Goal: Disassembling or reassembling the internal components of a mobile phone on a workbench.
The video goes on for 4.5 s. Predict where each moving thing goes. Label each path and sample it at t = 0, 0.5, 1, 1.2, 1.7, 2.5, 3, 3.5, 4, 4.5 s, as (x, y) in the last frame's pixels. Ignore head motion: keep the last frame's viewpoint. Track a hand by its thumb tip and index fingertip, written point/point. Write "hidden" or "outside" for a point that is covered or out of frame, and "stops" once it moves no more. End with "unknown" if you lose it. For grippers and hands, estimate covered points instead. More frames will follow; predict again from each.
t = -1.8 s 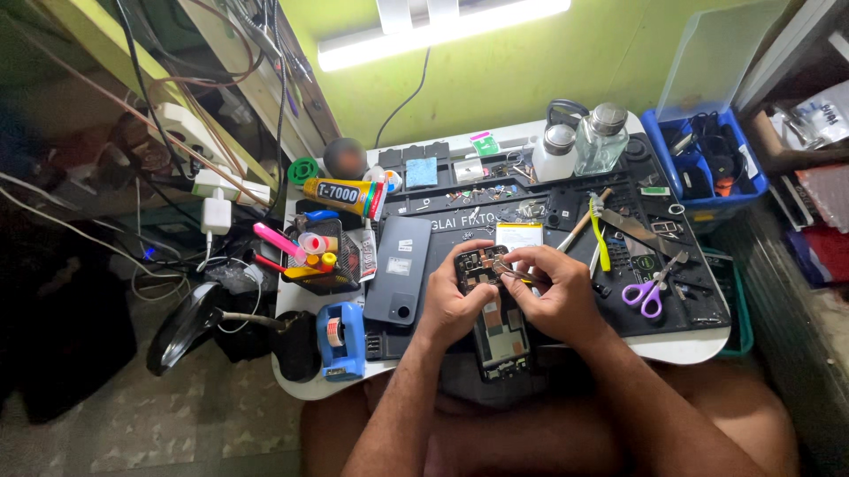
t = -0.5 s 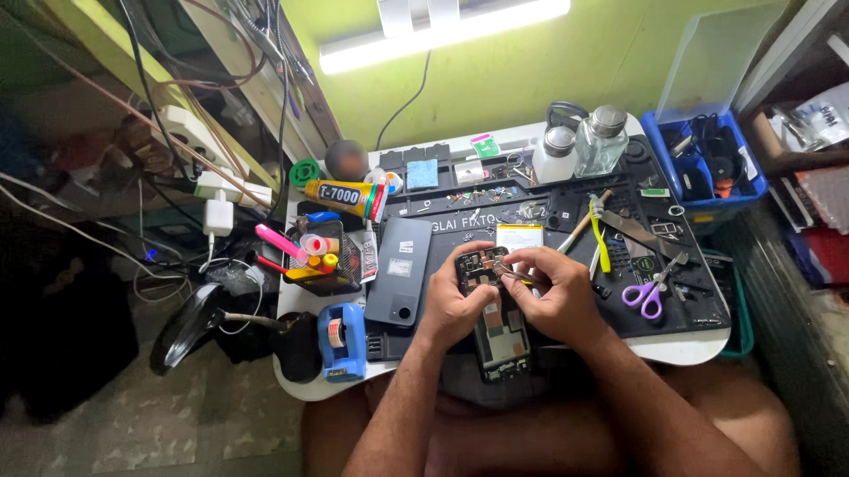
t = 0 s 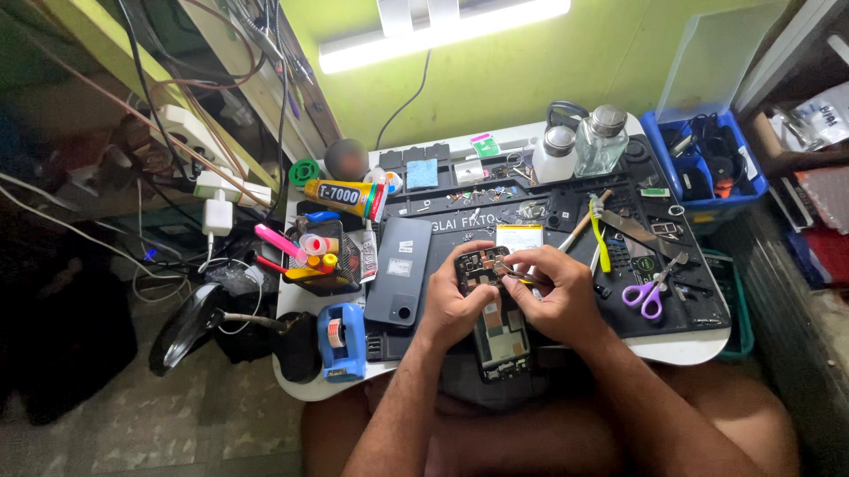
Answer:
metal tweezers: (525, 277) (524, 278) (524, 277) (524, 278) (540, 274) (545, 293) (553, 301) (556, 294) (557, 281) (543, 280)
phone motherboard: (482, 266) (482, 266) (483, 267) (483, 268) (485, 266) (493, 273) (509, 278) stops
left hand: (494, 292)/(492, 243) (493, 291)/(493, 245) (492, 291)/(492, 243) (493, 292)/(493, 244) (495, 292)/(493, 242) (500, 294)/(492, 239) (513, 300)/(501, 236) stops
right hand: (507, 279)/(506, 264) (506, 279)/(505, 263) (507, 280)/(506, 261) (507, 280)/(505, 262) (528, 270)/(525, 251) (510, 290)/(502, 255) (522, 297)/(523, 264) (528, 280)/(523, 263) (533, 285)/(530, 266) (519, 282)/(524, 268)

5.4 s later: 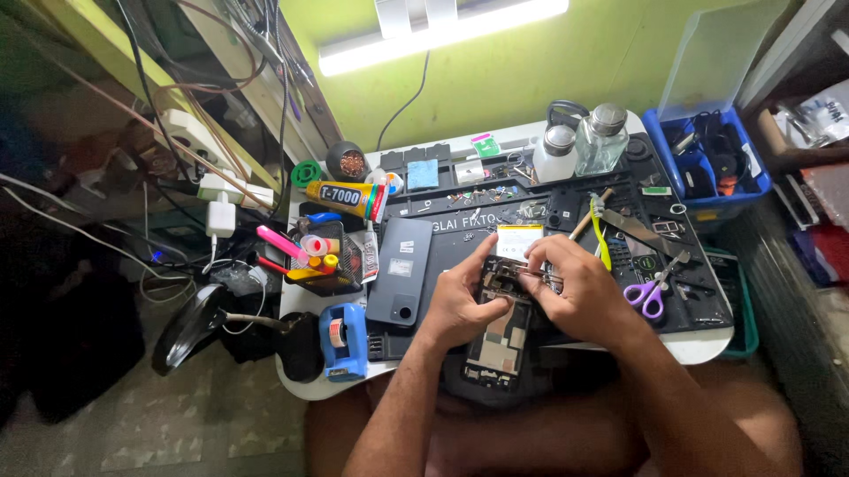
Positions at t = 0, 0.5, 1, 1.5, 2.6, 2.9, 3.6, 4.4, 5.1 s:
opened phone chassis: (500, 323) (501, 322) (502, 310) stops
metal tweezers: (539, 273) (540, 268) (586, 228) (563, 251) hidden hidden hidden (594, 264) (594, 264)
phone motherboard: (507, 276) (505, 267) (491, 261) (490, 263) (515, 258) (548, 239) (556, 236) stops
left hand: (510, 298)/(498, 234) (514, 286)/(514, 268) (486, 253)/(498, 262) (485, 256)/(497, 265) (493, 263)/(503, 249) (480, 266)/(488, 239) (477, 269)/(486, 232) (483, 273)/(491, 234) (484, 272)/(490, 231)
right hand: (524, 278)/(533, 272) (527, 275)/(532, 264) (586, 239)/(588, 216) (562, 253)/(563, 238) (536, 250)/(536, 238) (576, 230)/(579, 221) (525, 264)/(519, 250) (497, 281)/(494, 283) (498, 279)/(495, 282)

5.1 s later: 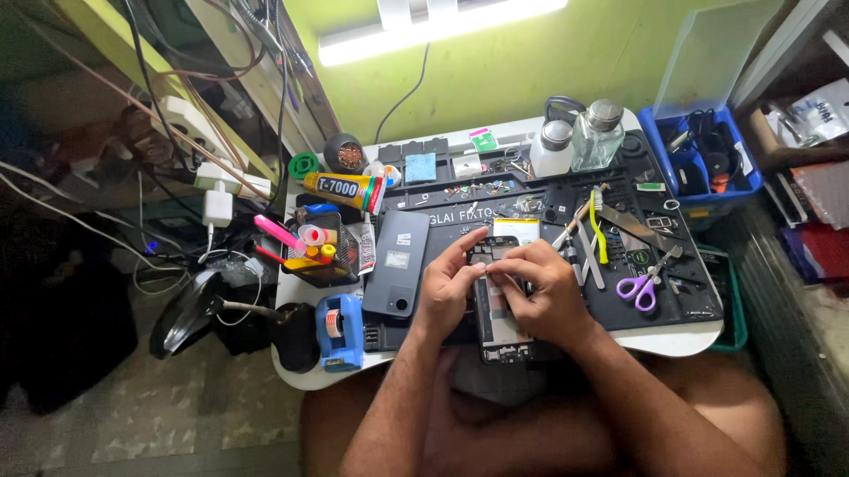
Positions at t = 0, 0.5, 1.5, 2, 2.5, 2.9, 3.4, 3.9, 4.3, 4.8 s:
left hand: (481, 264)/(487, 224) (482, 263)/(488, 225) (484, 263)/(488, 226) (485, 264)/(489, 229) (485, 263)/(491, 229) (485, 264)/(493, 239) (490, 268)/(494, 240) (482, 263)/(483, 232) stops
right hand: (494, 271)/(492, 274) (495, 273)/(491, 274) (493, 270)/(489, 269) (492, 275)/(488, 269) (493, 274)/(489, 269) (494, 276)/(488, 270) (495, 276)/(489, 268) (486, 269)/(482, 262) (486, 267)/(488, 255) (486, 261)/(484, 251)

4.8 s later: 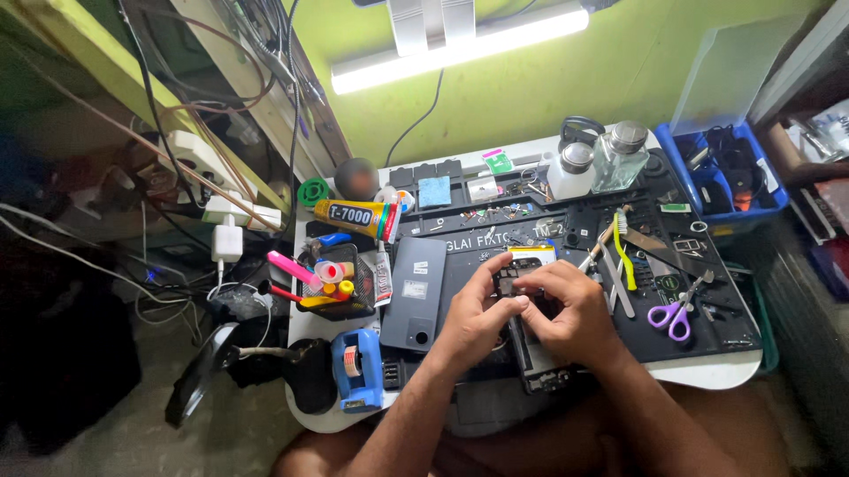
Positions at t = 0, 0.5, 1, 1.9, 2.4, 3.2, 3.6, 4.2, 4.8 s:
left hand: (521, 297)/(510, 255) (515, 303)/(505, 255) (508, 299)/(505, 257) (500, 294)/(500, 255) (500, 294)/(500, 256) (499, 292)/(499, 255) (500, 293)/(500, 254) (513, 306)/(494, 251) (509, 307)/(498, 252)

